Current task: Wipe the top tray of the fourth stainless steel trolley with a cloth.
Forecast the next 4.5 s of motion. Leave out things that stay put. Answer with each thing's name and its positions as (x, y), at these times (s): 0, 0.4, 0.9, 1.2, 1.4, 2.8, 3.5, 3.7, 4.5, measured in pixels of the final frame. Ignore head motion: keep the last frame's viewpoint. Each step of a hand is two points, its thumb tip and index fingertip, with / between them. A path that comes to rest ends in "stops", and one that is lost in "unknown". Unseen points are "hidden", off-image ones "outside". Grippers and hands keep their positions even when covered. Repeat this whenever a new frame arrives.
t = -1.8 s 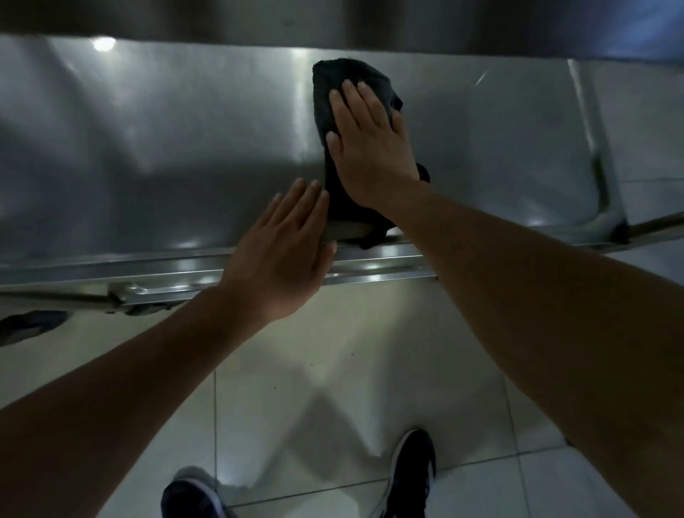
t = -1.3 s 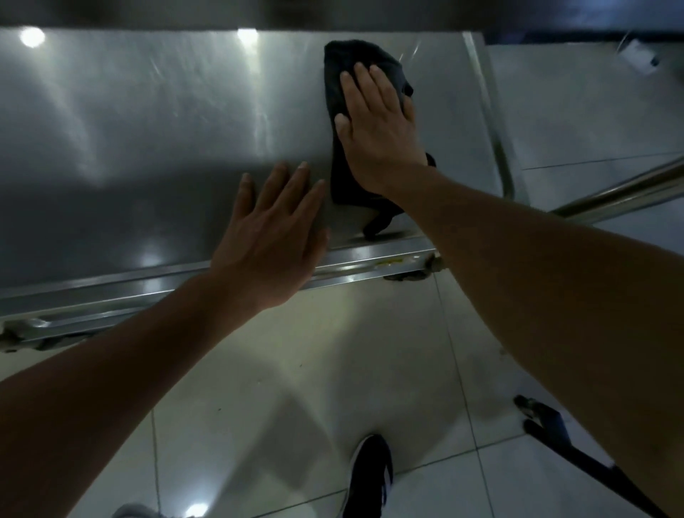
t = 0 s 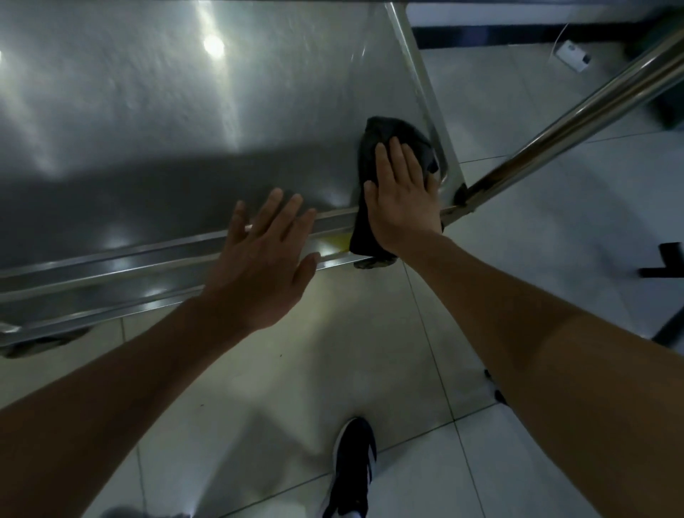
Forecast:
dark grey cleaning cloth: (393, 189) (304, 210) (122, 240) outside outside outside (185, 138) (253, 133) (397, 118)
left hand: (314, 252)/(307, 210) (203, 285)/(202, 236) outside outside outside outside (129, 240)/(124, 192) (207, 222)/(197, 177) (353, 191)/(339, 152)
right hand: (372, 178)/(386, 142) (274, 206)/(287, 166) (76, 247)/(90, 197) outside outside outside (141, 128)/(144, 85) (217, 121)/(220, 79) (371, 105)/(375, 70)

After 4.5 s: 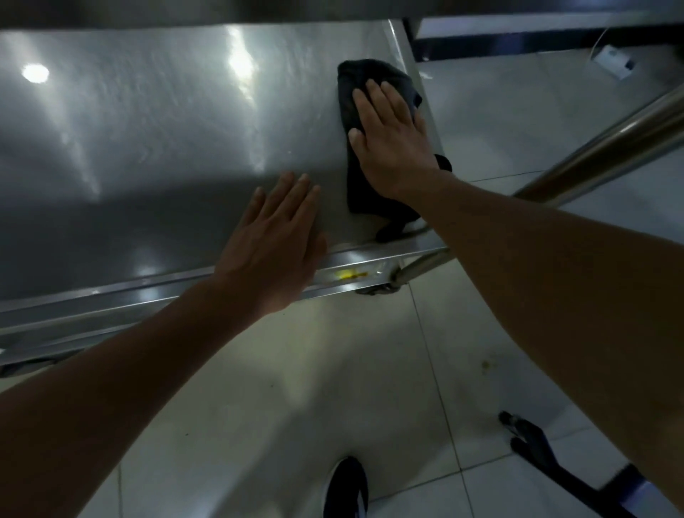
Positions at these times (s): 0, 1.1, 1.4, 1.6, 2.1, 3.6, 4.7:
dark grey cleaning cloth: (388, 142) (396, 129) (408, 169) (414, 196) (345, 249) outside (175, 345)
left hand: (323, 231)/(313, 185) (323, 227)/(313, 180) (336, 266)/(328, 217) (322, 295)/(315, 238) (214, 344)/(219, 282) outside (110, 390)/(100, 351)
right hand: (356, 130)/(362, 89) (365, 113)/(375, 74) (379, 156)/(391, 116) (384, 183)/(396, 142) (314, 240)/(330, 198) outside (165, 348)/(161, 321)

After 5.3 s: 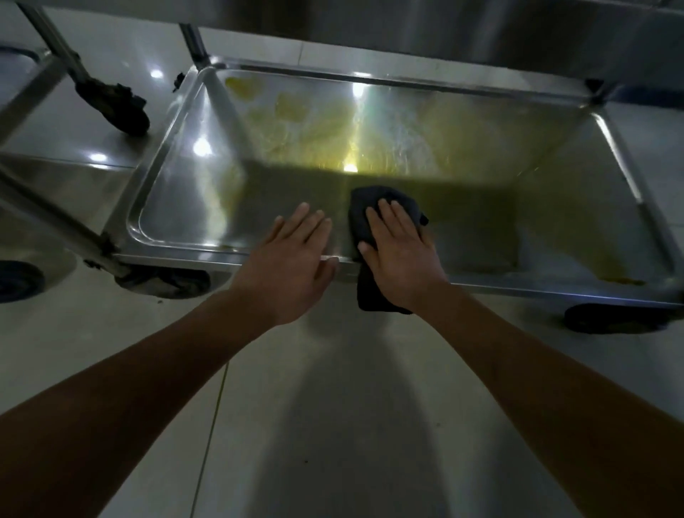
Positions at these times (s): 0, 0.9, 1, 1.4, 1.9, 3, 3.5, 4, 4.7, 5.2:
dark grey cleaning cloth: (388, 248) (386, 187) (392, 188) (475, 197) (554, 210) (624, 264) (514, 256) (440, 248) (590, 266) (636, 250)
left hand: (336, 255)/(326, 216) (354, 226)/(346, 196) (362, 223)/(353, 194) (427, 227)/(420, 195) (510, 237)/(502, 204) (534, 277)/(511, 243) (445, 271)/(437, 233) (390, 265)/(389, 225) (506, 272)/(499, 236) (546, 255)/(542, 222)
right hand: (365, 238)/(375, 203) (364, 169)/(371, 143) (372, 170)/(378, 144) (457, 178)/(465, 152) (538, 189)/(548, 165) (603, 247)/(617, 220) (488, 240)/(503, 209) (414, 240)/(425, 203) (568, 251)/(585, 220) (615, 230)/(630, 206)

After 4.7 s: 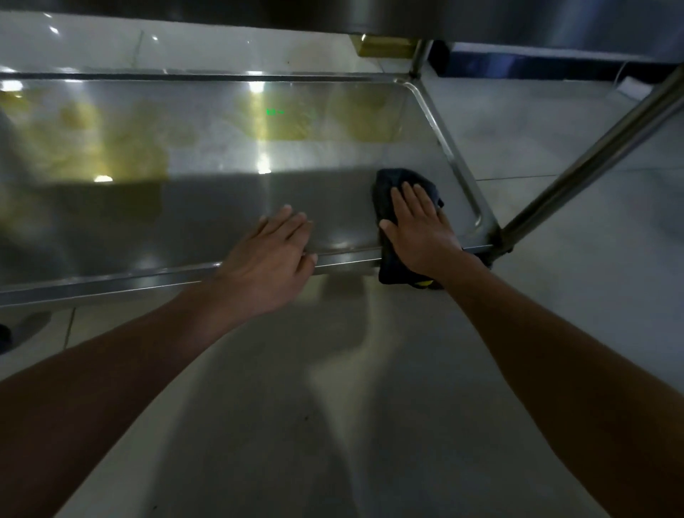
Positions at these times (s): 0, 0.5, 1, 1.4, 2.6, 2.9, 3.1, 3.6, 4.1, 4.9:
dark grey cleaning cloth: (409, 228) (450, 206) (436, 175) (386, 176) (61, 192) outside outside outside (3, 253) (265, 229)
left hand: (314, 251)/(308, 216) (356, 226)/(353, 194) (355, 217)/(351, 187) (303, 212)/(299, 183) outside outside outside outside outside (177, 250)/(170, 216)
right hand: (384, 218)/(398, 186) (427, 191)/(438, 166) (414, 160)/(425, 136) (360, 159)/(368, 135) (5, 184)/(13, 149) outside outside outside outside (232, 226)/(232, 190)

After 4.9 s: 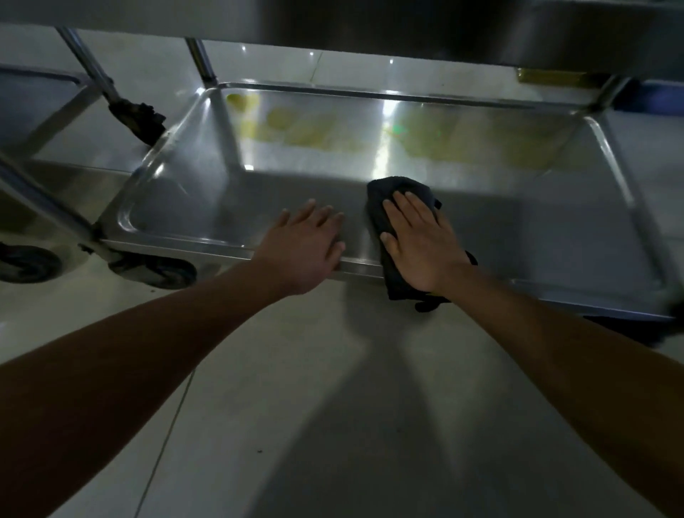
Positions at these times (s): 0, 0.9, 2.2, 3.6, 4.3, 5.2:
dark grey cleaning cloth: (411, 239) (609, 265) (435, 185) (201, 161) (320, 171) (490, 191)
left hand: (340, 241)/(339, 210) (514, 256)/(514, 224) (364, 203)/(364, 181) (167, 199)/(176, 187) (260, 199)/(257, 181) (434, 223)/(430, 198)
right hand: (386, 230)/(391, 198) (581, 245)/(598, 216) (411, 171)/(421, 145) (172, 154)/(175, 131) (295, 161)/(302, 136) (465, 176)/(478, 153)

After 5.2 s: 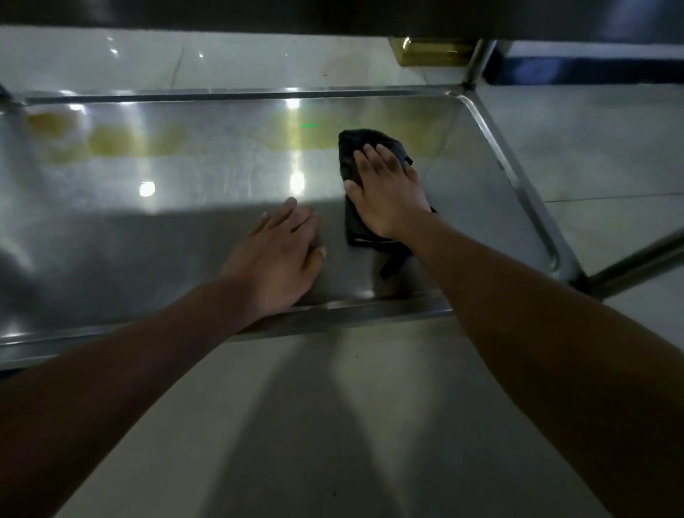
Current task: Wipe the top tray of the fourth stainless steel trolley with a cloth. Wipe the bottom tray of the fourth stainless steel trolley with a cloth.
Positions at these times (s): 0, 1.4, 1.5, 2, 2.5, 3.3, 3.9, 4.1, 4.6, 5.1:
dark grey cleaning cloth: (381, 192) (505, 298) (497, 307) (457, 363) hidden hidden hidden hidden hidden hidden
left hand: (320, 246)/(313, 215) (390, 307)/(387, 271) (387, 316)/(380, 277) (364, 420)/(373, 363) unknown
right hand: (350, 181)/(360, 151) (471, 295)/(484, 252) (461, 313)/(472, 261) (444, 363)/(431, 310) unknown

